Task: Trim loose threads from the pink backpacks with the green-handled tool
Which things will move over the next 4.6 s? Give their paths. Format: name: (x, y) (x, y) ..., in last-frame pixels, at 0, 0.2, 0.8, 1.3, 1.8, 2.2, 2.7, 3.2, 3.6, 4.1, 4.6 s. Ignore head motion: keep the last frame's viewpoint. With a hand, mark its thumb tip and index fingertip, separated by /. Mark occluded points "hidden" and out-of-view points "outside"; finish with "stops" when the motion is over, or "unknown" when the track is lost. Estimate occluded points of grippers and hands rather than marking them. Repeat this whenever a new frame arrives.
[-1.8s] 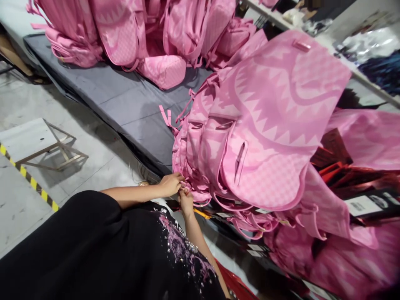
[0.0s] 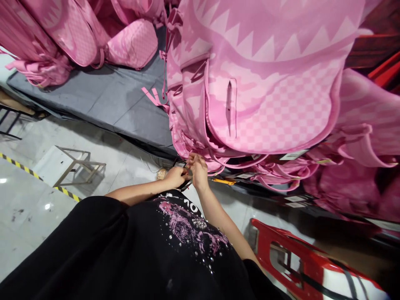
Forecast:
black hang tag with string: (186, 178) (181, 180) (178, 176) (169, 167) (180, 162) (182, 162) (182, 162) (182, 162) (182, 162) hidden hidden
left hand: (189, 177)/(186, 179) (186, 172)/(184, 175) (179, 163)/(179, 161) (164, 142)/(166, 147) (164, 138)/(173, 137) (167, 137)/(176, 135) (178, 136)/(187, 138) (182, 137)/(191, 139) (178, 140)/(185, 138) (169, 138)/(176, 135) (177, 141)/(179, 143)
right hand: (196, 154)/(191, 156) (196, 165)/(194, 165) (180, 170)/(180, 167) (167, 161)/(166, 159) (180, 154)/(181, 154) (191, 144)/(191, 143) (197, 150)/(197, 151) (193, 146)/(191, 149) (186, 145)/(185, 150) (178, 137)/(183, 143) (180, 134)/(183, 141)

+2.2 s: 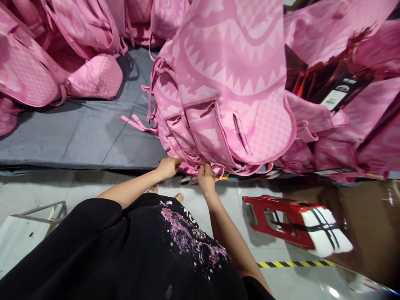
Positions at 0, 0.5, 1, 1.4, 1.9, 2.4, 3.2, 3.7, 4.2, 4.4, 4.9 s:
left hand: (177, 166)/(183, 161) (186, 161)/(193, 160) (190, 161)/(198, 160) (187, 165)/(191, 160) (178, 166)/(183, 160) (190, 167)/(191, 169) (188, 166)/(191, 167) (188, 166)/(190, 169) (190, 166)/(190, 165) (191, 166)/(191, 167) (190, 165)/(190, 168)
right hand: (202, 165)/(199, 164) (208, 169)/(206, 169) (202, 166)/(200, 169) (196, 167)/(198, 172) (193, 165)/(195, 167) (196, 163)/(197, 166) (193, 160)/(195, 163) stops

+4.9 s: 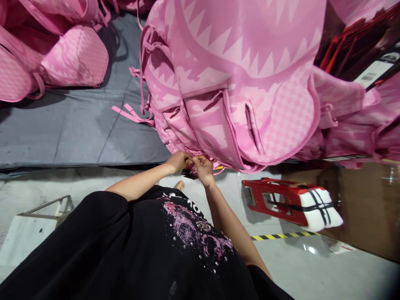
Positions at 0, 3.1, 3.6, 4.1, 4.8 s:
black hang tag with string: hidden (181, 173) (181, 173) (184, 175) (187, 180)
left hand: (191, 162)/(191, 165) (205, 176)/(202, 171) (206, 179)/(202, 171) (201, 182)/(202, 176) (207, 187)/(207, 187)

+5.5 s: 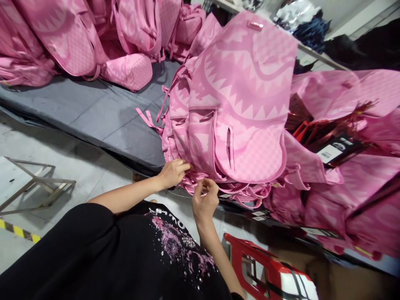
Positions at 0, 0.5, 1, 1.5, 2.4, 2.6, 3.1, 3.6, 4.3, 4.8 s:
black hang tag with string: hidden hidden hidden (181, 188) (202, 178) (196, 176) (184, 172) (174, 170) stops
left hand: (182, 170)/(190, 171) (195, 176)/(201, 178) (192, 175)/(193, 172) (186, 182)/(190, 175) (203, 188)/(205, 188) (204, 187)/(205, 187) (194, 180)/(194, 183) stops
right hand: (200, 181)/(204, 178) (207, 184)/(205, 180) (204, 187)/(203, 189) (205, 189)/(204, 190) (211, 190)/(207, 191) (213, 191)/(209, 192) (201, 180)/(200, 180) (198, 176)/(198, 177) stops

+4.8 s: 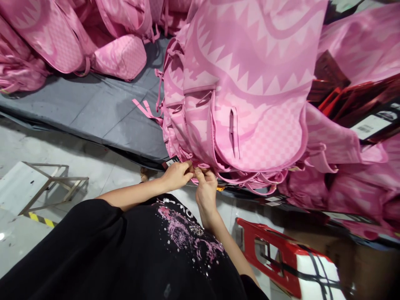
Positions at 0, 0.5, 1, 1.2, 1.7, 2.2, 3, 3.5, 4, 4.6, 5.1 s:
black hang tag with string: (172, 163) (170, 164) hidden hidden hidden hidden hidden hidden hidden (188, 166) hidden
left hand: (192, 173)/(193, 174) (192, 173)/(194, 175) (193, 172)/(192, 175) (197, 172)/(194, 174) (200, 172)/(196, 172) (200, 173)/(196, 176) (203, 177)/(200, 175) (196, 168)/(194, 166) (196, 166)/(197, 168) outside/(386, 85) outside
right hand: (196, 168)/(198, 168) (197, 169)/(199, 169) (203, 169)/(202, 170) (206, 170)/(205, 170) (210, 169)/(207, 170) (210, 170)/(206, 171) (209, 172)/(206, 174) (205, 165)/(203, 167) (202, 164)/(200, 166) (228, 190)/(220, 188) (303, 225)/(283, 217)

